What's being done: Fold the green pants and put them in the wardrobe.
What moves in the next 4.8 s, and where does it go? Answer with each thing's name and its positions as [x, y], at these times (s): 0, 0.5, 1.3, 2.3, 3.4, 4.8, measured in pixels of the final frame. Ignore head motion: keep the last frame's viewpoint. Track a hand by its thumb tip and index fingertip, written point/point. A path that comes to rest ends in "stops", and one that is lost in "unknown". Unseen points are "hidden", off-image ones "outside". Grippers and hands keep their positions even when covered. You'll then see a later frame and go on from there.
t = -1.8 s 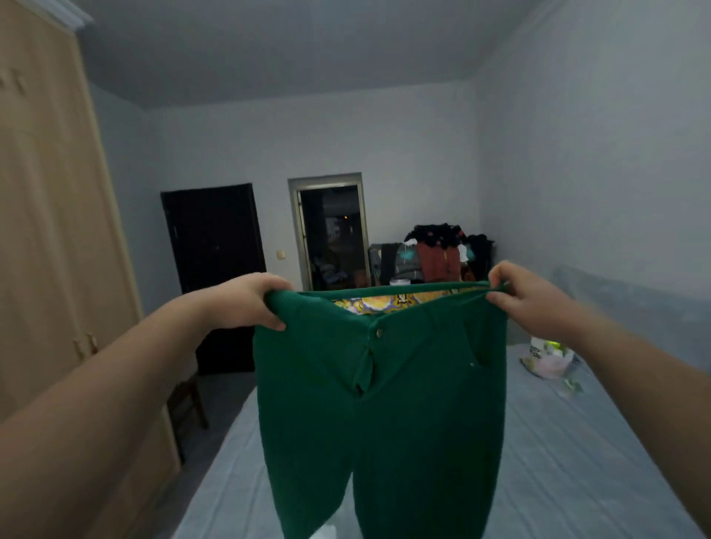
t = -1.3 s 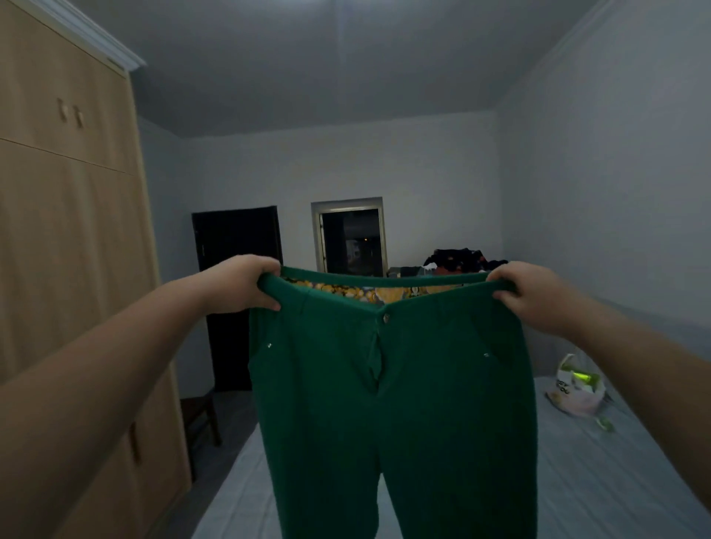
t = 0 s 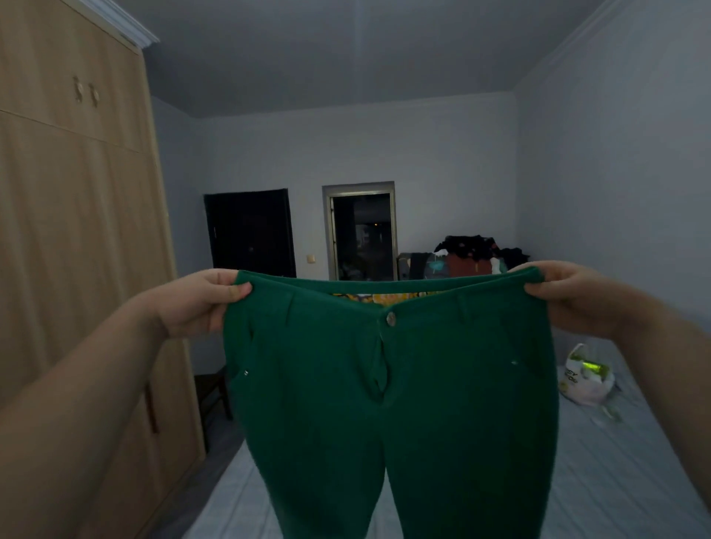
green pants: [389, 411] [387, 478] [380, 491] outside outside outside
left hand: [254, 287]/[274, 290] [312, 343]/[327, 347] [356, 401]/[366, 385] [319, 432]/[333, 420] [447, 517]/[444, 515] outside
right hand: [517, 291]/[494, 285] [438, 345]/[426, 347] [416, 391]/[397, 394] [428, 456]/[422, 419] [510, 529]/[508, 523] outside

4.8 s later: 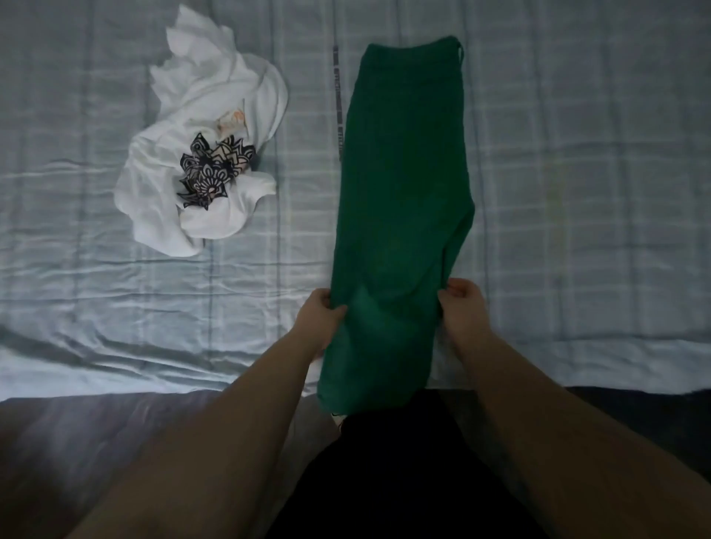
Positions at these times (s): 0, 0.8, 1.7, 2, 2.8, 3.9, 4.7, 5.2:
green pants: [400, 222] [395, 242] [400, 257] [398, 264] [427, 149] [409, 147] stops
left hand: [346, 307]/[336, 296] [349, 367]/[344, 362] [337, 424]/[339, 415] [328, 426]/[319, 392] [351, 142]/[355, 125] [401, 79]/[394, 50] [399, 92]/[400, 61] [392, 164]/[384, 137]
right hand: [438, 294]/[439, 294] [439, 367]/[441, 366] [427, 417]/[422, 403] [433, 428]/[437, 414] [491, 138]/[480, 135] [431, 80]/[441, 59] [438, 75]/[448, 42] [416, 161]/[427, 133]

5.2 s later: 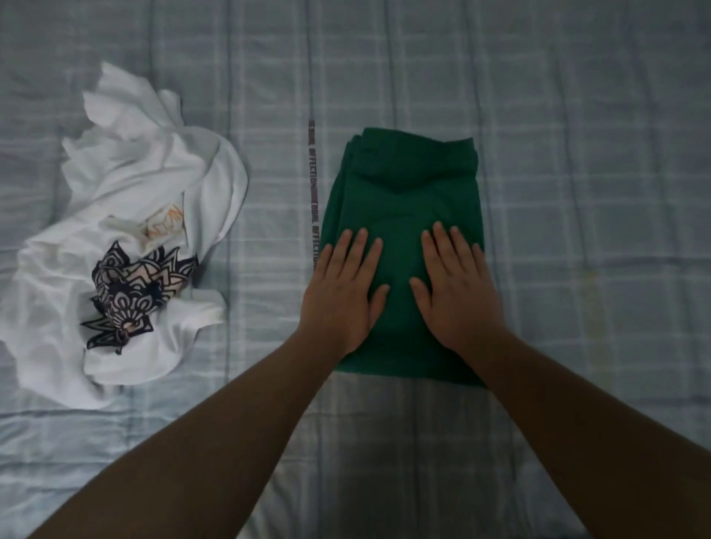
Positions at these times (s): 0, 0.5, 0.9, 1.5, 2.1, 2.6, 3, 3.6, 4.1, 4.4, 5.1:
green pants: [403, 253] [402, 259] [405, 261] [425, 422] [429, 378] [420, 356] [423, 355] [424, 360] [421, 369] outside hidden
left hand: [384, 285]/[373, 243] [369, 380]/[369, 324] [331, 354]/[362, 313] outside/[389, 507] [341, 335]/[335, 334] [339, 305]/[318, 282] [402, 376]/[397, 323] [341, 348]/[310, 340] [352, 339]/[354, 349] outside/[163, 473] unknown
right hand: [416, 279]/[430, 238] [421, 391]/[418, 334] [450, 371]/[423, 322] outside/[457, 505] [507, 339]/[493, 329] [495, 297]/[505, 277] [439, 366]/[445, 316] [483, 357]/[512, 327] [475, 331]/[475, 338] [564, 447]/[485, 379] unknown

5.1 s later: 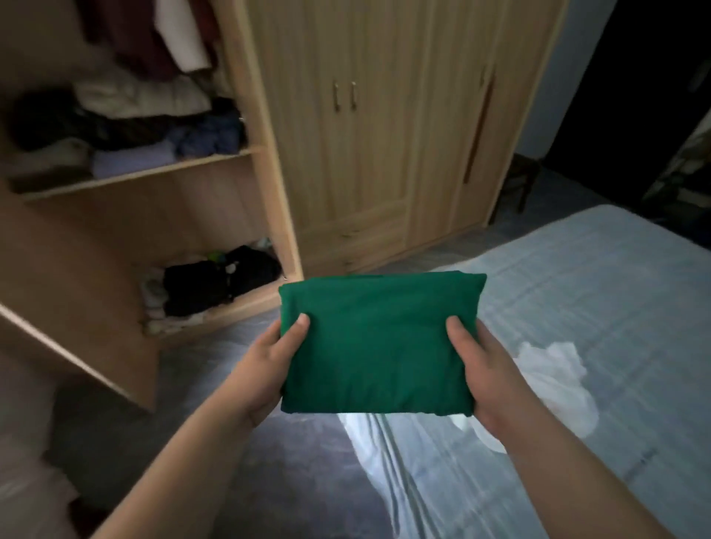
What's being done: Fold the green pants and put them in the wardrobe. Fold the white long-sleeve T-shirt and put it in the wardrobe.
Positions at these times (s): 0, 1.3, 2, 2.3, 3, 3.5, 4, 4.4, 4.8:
green pants: [380, 345] [162, 157] [131, 134] [140, 144] [141, 145] [129, 130] hidden hidden hidden
left hand: [308, 319]/[321, 315] [113, 151]/[121, 162] [101, 130]/[108, 139] [118, 145]/[109, 147] [141, 152]/[138, 145] [158, 138]/[158, 129] [280, 208]/[297, 192] [369, 272]/[393, 258] [459, 301]/[477, 292]
right hand: [446, 318]/[438, 309] [195, 142]/[195, 147] [158, 123]/[161, 127] [166, 140]/[182, 139] [150, 150]/[155, 143] [173, 137]/[180, 127] [293, 220]/[316, 208] [380, 297]/[413, 294] [469, 325]/[499, 327]

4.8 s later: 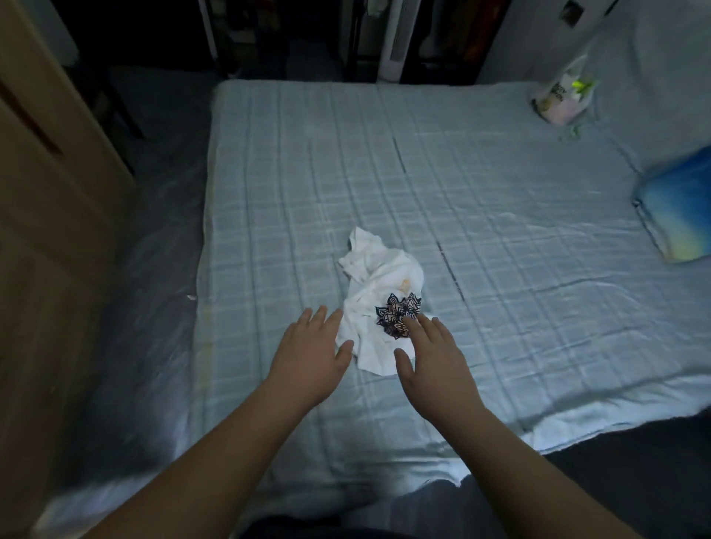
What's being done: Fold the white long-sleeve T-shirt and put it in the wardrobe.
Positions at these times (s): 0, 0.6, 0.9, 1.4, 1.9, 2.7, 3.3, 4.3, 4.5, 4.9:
white long-sleeve T-shirt: [381, 298] [385, 284] [383, 294] [391, 284] [407, 316] [517, 286] [557, 265] [604, 216] [580, 213] [604, 168]
left hand: [348, 337]/[337, 304] [358, 304]/[351, 292] [359, 311]/[350, 305] [359, 288]/[360, 287] [368, 277]/[367, 276] [516, 179]/[509, 179] [548, 192]/[553, 196] [680, 58]/[687, 44] [659, 47]/[663, 49] outside
right hand: [399, 351]/[408, 317] [402, 306]/[407, 291] [395, 313]/[400, 292] [423, 296]/[415, 280] [455, 257]/[445, 256] [583, 239]/[566, 209] [602, 223]/[597, 221] outside/[698, 49] outside/[700, 67] outside

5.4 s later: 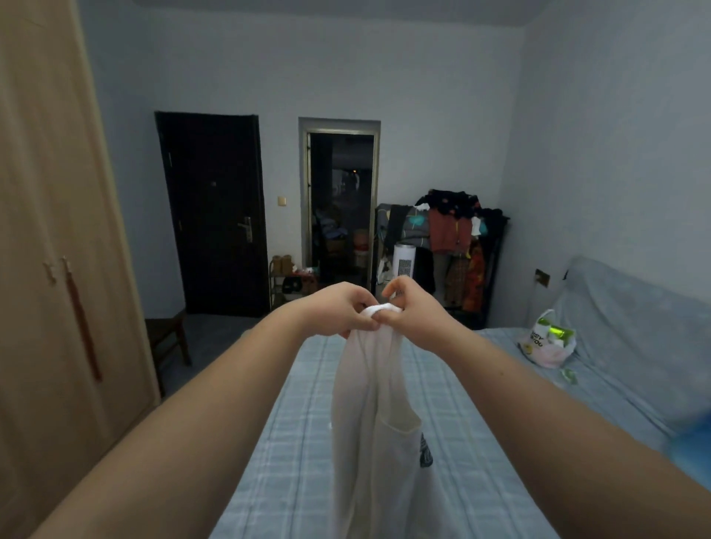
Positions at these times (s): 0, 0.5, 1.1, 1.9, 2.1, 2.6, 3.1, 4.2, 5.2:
white long-sleeve T-shirt: [380, 433] [384, 448] [393, 471] outside outside outside outside outside outside
left hand: [381, 322]/[384, 315] [403, 296]/[406, 296] [334, 293]/[338, 298] [289, 379]/[289, 394] [335, 421]/[344, 438] [407, 449]/[395, 451] [373, 458]/[369, 461] [394, 507]/[382, 487] outside
right hand: [370, 312]/[381, 296] [402, 448]/[406, 430] [477, 378]/[463, 381] outside/[707, 392] outside [569, 442]/[579, 454] [462, 457]/[466, 463] [436, 505]/[439, 485] outside

